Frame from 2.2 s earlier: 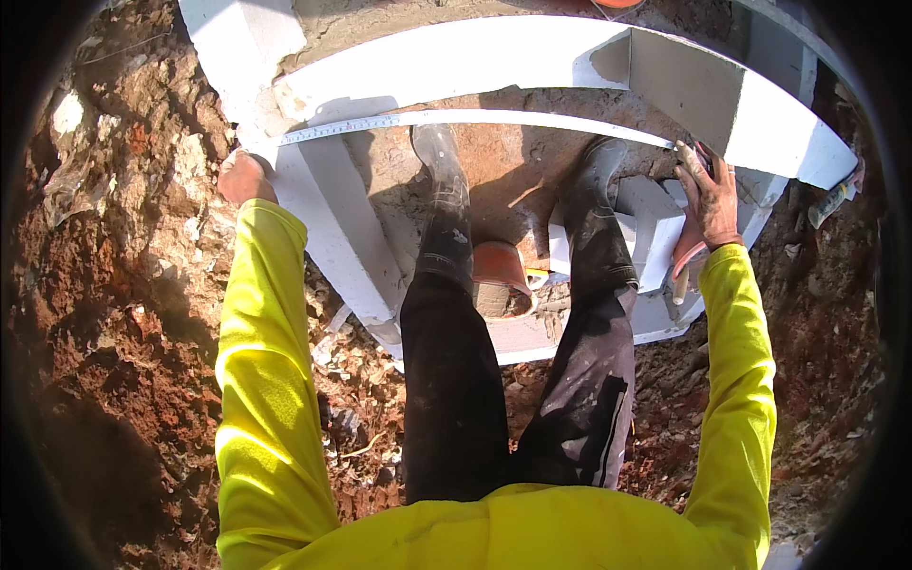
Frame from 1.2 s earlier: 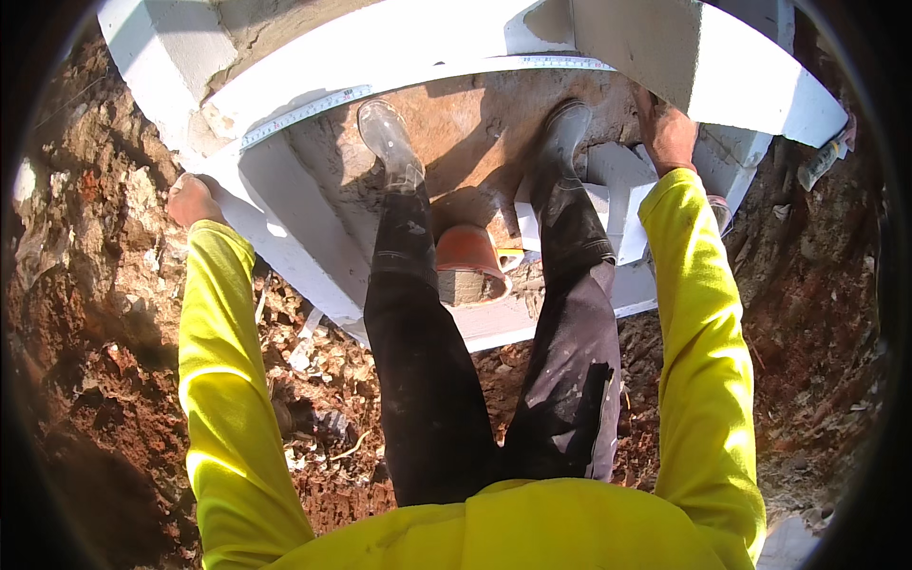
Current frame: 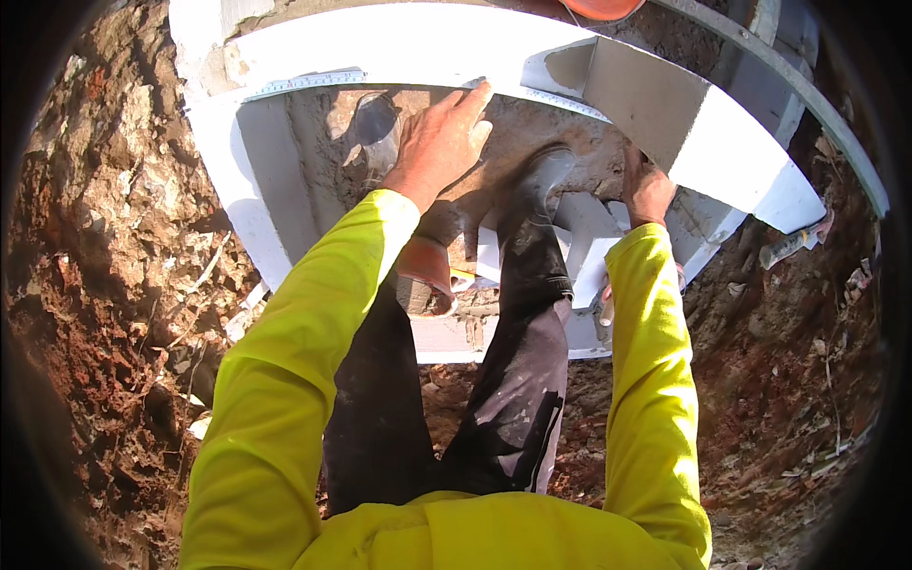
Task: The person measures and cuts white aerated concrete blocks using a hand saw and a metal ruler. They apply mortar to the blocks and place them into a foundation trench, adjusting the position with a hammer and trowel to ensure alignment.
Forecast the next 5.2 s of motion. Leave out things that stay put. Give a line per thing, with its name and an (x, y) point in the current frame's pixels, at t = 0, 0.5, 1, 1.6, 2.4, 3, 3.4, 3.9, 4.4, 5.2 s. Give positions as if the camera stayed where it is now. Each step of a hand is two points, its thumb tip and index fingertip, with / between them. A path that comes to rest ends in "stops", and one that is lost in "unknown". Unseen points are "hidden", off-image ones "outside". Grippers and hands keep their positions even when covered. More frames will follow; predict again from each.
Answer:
tape measure: (621, 131) (629, 140) (628, 142) (635, 189) (613, 195) (563, 263) (471, 306) (413, 343) stops
left hand: (479, 123)/(480, 83) (519, 111)/(499, 73) (524, 118)/(500, 74) (521, 131)/(493, 88) (533, 122)/(490, 71) (387, 177)/(407, 180) (402, 248)/(426, 258) (367, 284)/(389, 300) (360, 280)/(384, 297) (371, 276)/(393, 294)
right hand: (633, 144)/(644, 137) (631, 142)/(651, 132) (633, 150)/(648, 136) (615, 193)/(630, 177) (595, 203)/(609, 185) (547, 273)/(554, 251) (501, 238)/(504, 234) (529, 25)/(540, 32) (528, 57)/(539, 64) (520, 57)/(530, 67)

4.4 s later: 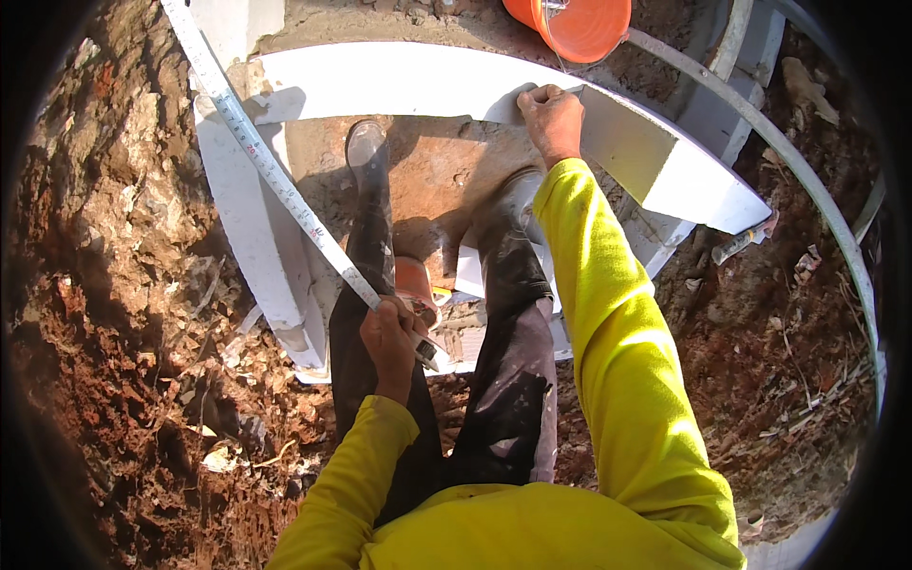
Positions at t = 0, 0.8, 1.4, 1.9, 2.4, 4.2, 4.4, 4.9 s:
tape measure: (428, 352) (431, 350) (471, 372) (549, 332) (538, 196) (631, 211) (623, 214) (615, 233)
left hand: (383, 299)/(402, 314) (390, 296)/(409, 311) (448, 314)/(465, 328) (433, 250)/(448, 248) (292, 123)/(298, 122) (441, 102)/(439, 106) stops
right hand: (520, 98)/(528, 103) (514, 98)/(520, 106) (481, 304)/(470, 272) (533, 341)/(531, 300) (526, 215)/(527, 175) (618, 217)/(627, 199) (612, 221)/(620, 202) (605, 236)/(616, 217)

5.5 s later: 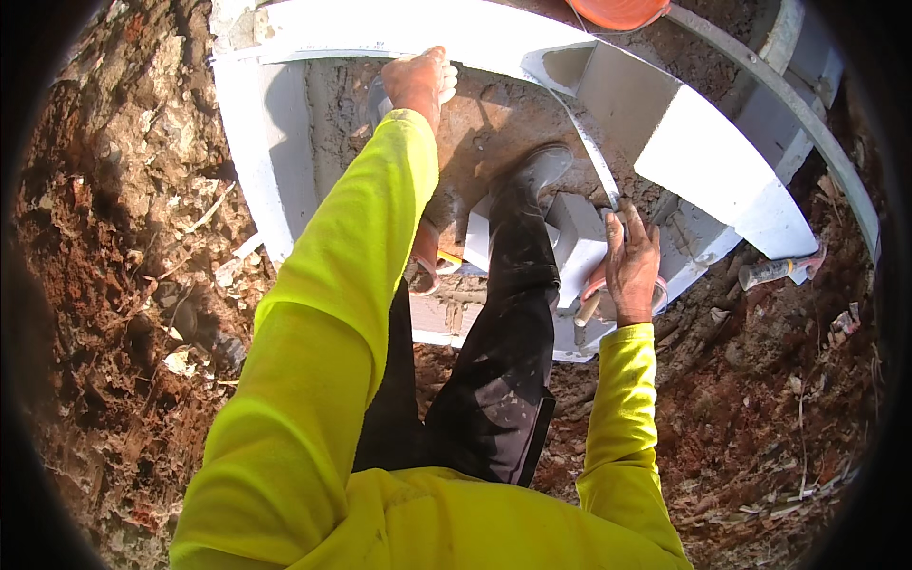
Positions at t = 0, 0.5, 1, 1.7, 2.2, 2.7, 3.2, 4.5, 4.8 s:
tape measure: (618, 217) (617, 216) (620, 220) (614, 221) (610, 220) (613, 222) (610, 383) outside outside
left hand: (443, 52)/(441, 57) (443, 52)/(441, 58) (444, 52)/(443, 59) (443, 50)/(441, 56) (444, 52)/(437, 60) (443, 52)/(444, 58) (393, 219)/(400, 219) outside unknown
right hand: (612, 219)/(627, 204) (608, 219)/(625, 204) (610, 219)/(627, 204) (604, 222)/(624, 206) (602, 225)/(620, 206) (601, 233)/(619, 215) (595, 385)/(617, 354) unknown

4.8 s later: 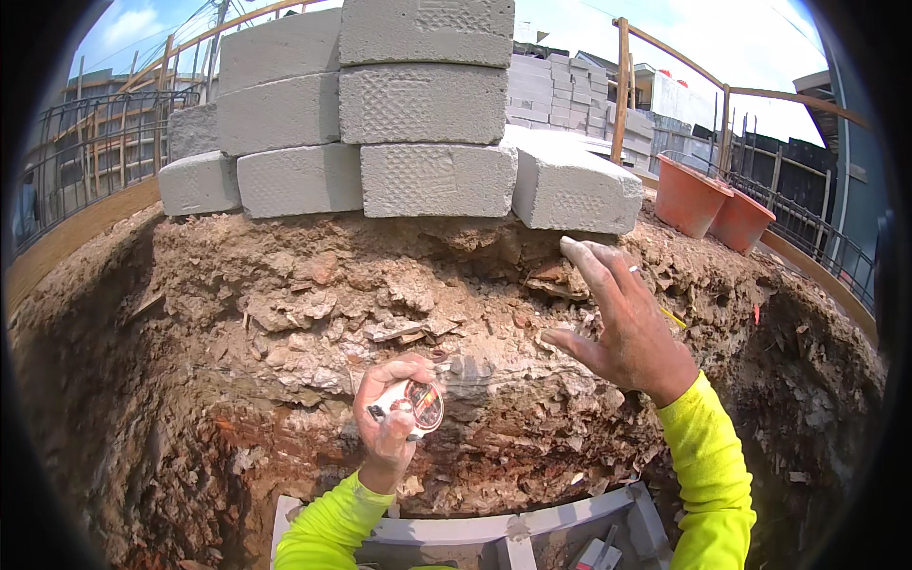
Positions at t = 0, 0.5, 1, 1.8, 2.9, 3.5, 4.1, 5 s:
tape measure: (409, 408) (313, 99) (392, 105) (388, 129) (397, 148) (444, 162) (563, 97) outside
large white concrete block: (426, 28) (412, 52) (413, 42) (416, 26) (527, 38) (759, 86) (856, 257) hidden
left hand: (406, 417)/(412, 370) (312, 76)/(302, 39) (407, 88)/(402, 53) (425, 122)/(393, 92) (426, 132)/(402, 109) (481, 136)/(475, 122) (538, 36)/(561, 40) outside
right hand: (551, 335)/(564, 245) (458, 73)/outside (520, 191)/(519, 86) (338, 69)/(342, 16) (624, 40)/outside unknown

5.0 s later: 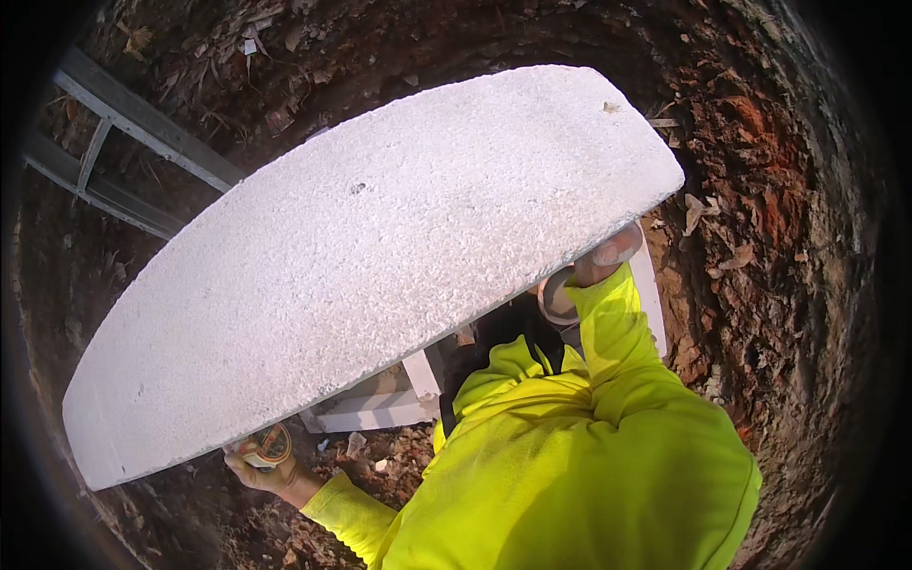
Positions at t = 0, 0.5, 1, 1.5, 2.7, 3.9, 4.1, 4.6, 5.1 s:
tape measure: (266, 447) (461, 242) (501, 296) (456, 293) (510, 137) (562, 189) (474, 223) (460, 274) (444, 250)
large white concrete block: (378, 264) (595, 234) (582, 292) (514, 269) (511, 277) (525, 296) (532, 296) (520, 325) (514, 309)
wide orange mortar bucket: (561, 296) (561, 296) (561, 296) (561, 296) (558, 138) (636, 204) stops
left hand: (228, 462)/(233, 436) (452, 209)/(468, 215) (517, 274)/(515, 284) (462, 271)/(455, 275) (533, 137)/(532, 138) (595, 180)/(596, 171) (492, 214)/(490, 214) (473, 265)/(472, 270) (459, 236)/(459, 239)
right hand: (607, 239)/(590, 171) (774, 409)/(812, 390) (587, 359)/(702, 360) (514, 312)/(573, 292) (486, 293)/(526, 276) (493, 305)/(534, 290) (516, 322)/(560, 310) (534, 375)/(578, 361) (582, 396)/(606, 402)

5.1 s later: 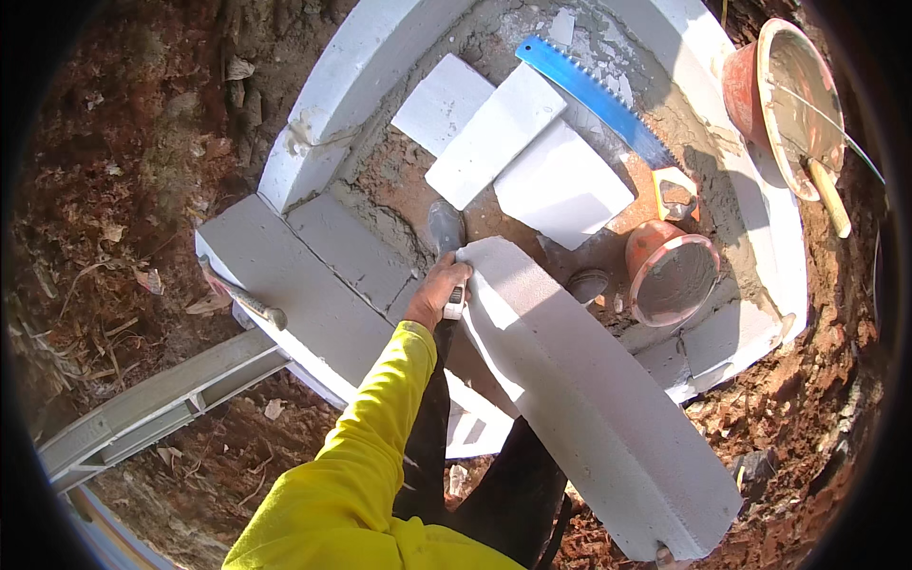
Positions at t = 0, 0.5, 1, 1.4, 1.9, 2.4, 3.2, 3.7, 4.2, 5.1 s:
tape measure: (455, 301) (285, 57) (293, 33) (300, 56) (270, 54) (280, 54) (366, 360) (272, 23) outside outside
large white concrete block: (591, 392) (458, 185) (444, 135) (450, 131) (431, 146) (426, 142) (429, 117) stops
left hand: (468, 266)/(474, 258) (311, 20)/(308, 31) outside/(318, 6) (314, 24)/(292, 3) (296, 21)/(276, 6) (295, 19)/outside (406, 362)/(411, 303) (306, 23)/(303, 21) (303, 6)/(301, 2) outside
right hand: (676, 533)/(711, 513) (605, 337)/(609, 314) (607, 234)/(601, 218) (617, 235)/(616, 224) (592, 212)/(605, 199) (584, 286)/(585, 280) (441, 351)/(444, 344) (590, 206)/(576, 205) (563, 158)/(557, 165) (581, 185)/(577, 192)

